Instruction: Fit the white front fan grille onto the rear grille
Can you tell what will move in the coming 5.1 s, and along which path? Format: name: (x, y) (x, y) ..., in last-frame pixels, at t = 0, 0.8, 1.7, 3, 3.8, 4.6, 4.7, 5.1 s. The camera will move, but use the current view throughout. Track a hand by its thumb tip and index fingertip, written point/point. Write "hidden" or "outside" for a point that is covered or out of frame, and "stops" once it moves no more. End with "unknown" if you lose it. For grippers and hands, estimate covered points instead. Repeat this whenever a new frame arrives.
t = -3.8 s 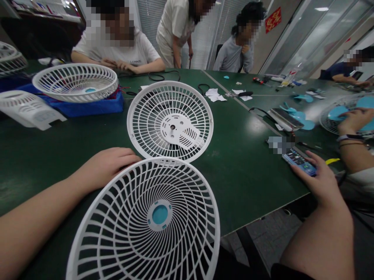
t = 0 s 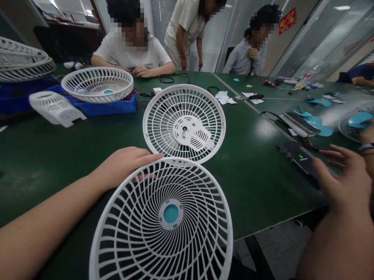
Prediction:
white front fan grille with blue center cap: (170, 214) (186, 134) (184, 128) (184, 128) (184, 128) (181, 128) stops
left hand: (153, 172)/(162, 156) (158, 159)/(158, 157) (160, 163)/(149, 133) (162, 160)/(151, 128) (159, 159)/(152, 124) (151, 156)/(139, 121) (152, 156)/(135, 120) (155, 152)/(151, 130)

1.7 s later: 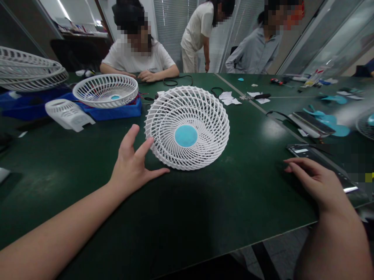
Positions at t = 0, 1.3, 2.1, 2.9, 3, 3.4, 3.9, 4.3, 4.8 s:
white front fan grille with blue center cap: (186, 131) (186, 131) (187, 132) (183, 132) (183, 131) (181, 132) (181, 132) (174, 131) (173, 131)
left hand: (164, 166)/(151, 137) (165, 163)/(154, 133) (163, 162)/(154, 129) (155, 159)/(143, 125) (156, 159)/(139, 124) (159, 155)/(154, 133) (162, 150)/(161, 134) (154, 144)/(154, 135) (149, 147)/(151, 135)
right hand: (289, 167)/(287, 162) (285, 170)/(285, 167) (283, 170)/(284, 166) (284, 169)/(284, 166) (284, 169)/(283, 166) (284, 168)/(283, 166) (343, 174)/(339, 169) (349, 176)/(341, 169) (358, 187)/(356, 174)

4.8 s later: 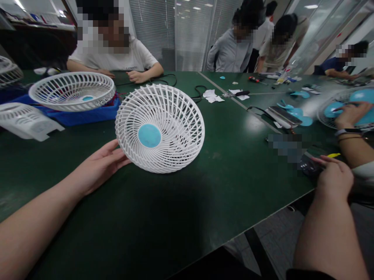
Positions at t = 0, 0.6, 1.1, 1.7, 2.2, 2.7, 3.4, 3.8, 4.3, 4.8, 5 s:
black smartphone: (295, 156) (295, 156) (295, 156) (291, 152) (289, 151) stops
right hand: (321, 168)/(319, 157) (318, 167)/(318, 158) (301, 156)/(311, 152) (289, 164)/(299, 146) (285, 160)/(301, 147) (285, 160)/(299, 147) (284, 160)/(303, 147) (285, 159)/(303, 146) (284, 158)/(302, 147) stops

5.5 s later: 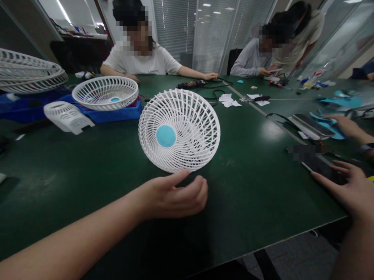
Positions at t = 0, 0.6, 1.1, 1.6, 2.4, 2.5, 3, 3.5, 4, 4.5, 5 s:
white rear fan grille with motor mount: (182, 131) (184, 131) (183, 131) (192, 141) (189, 142) (190, 142) (189, 142) (190, 136) stops
left hand: (192, 189)/(201, 190) (236, 167)/(234, 160) (234, 170)/(229, 162) (218, 198)/(217, 192) (187, 192)/(185, 149) (186, 191)/(186, 147) (187, 179)/(188, 145) (187, 171)/(188, 140) (185, 173)/(176, 165) (183, 170)/(176, 165) (182, 171)/(180, 158)

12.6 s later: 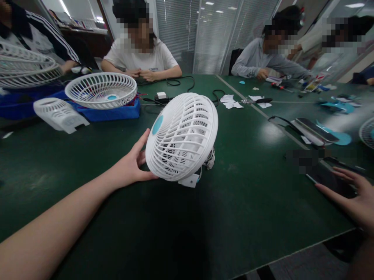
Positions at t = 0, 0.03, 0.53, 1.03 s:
left hand: (159, 177)/(149, 129) (159, 177)/(150, 129) (162, 176)/(150, 129) (167, 176)/(153, 129)

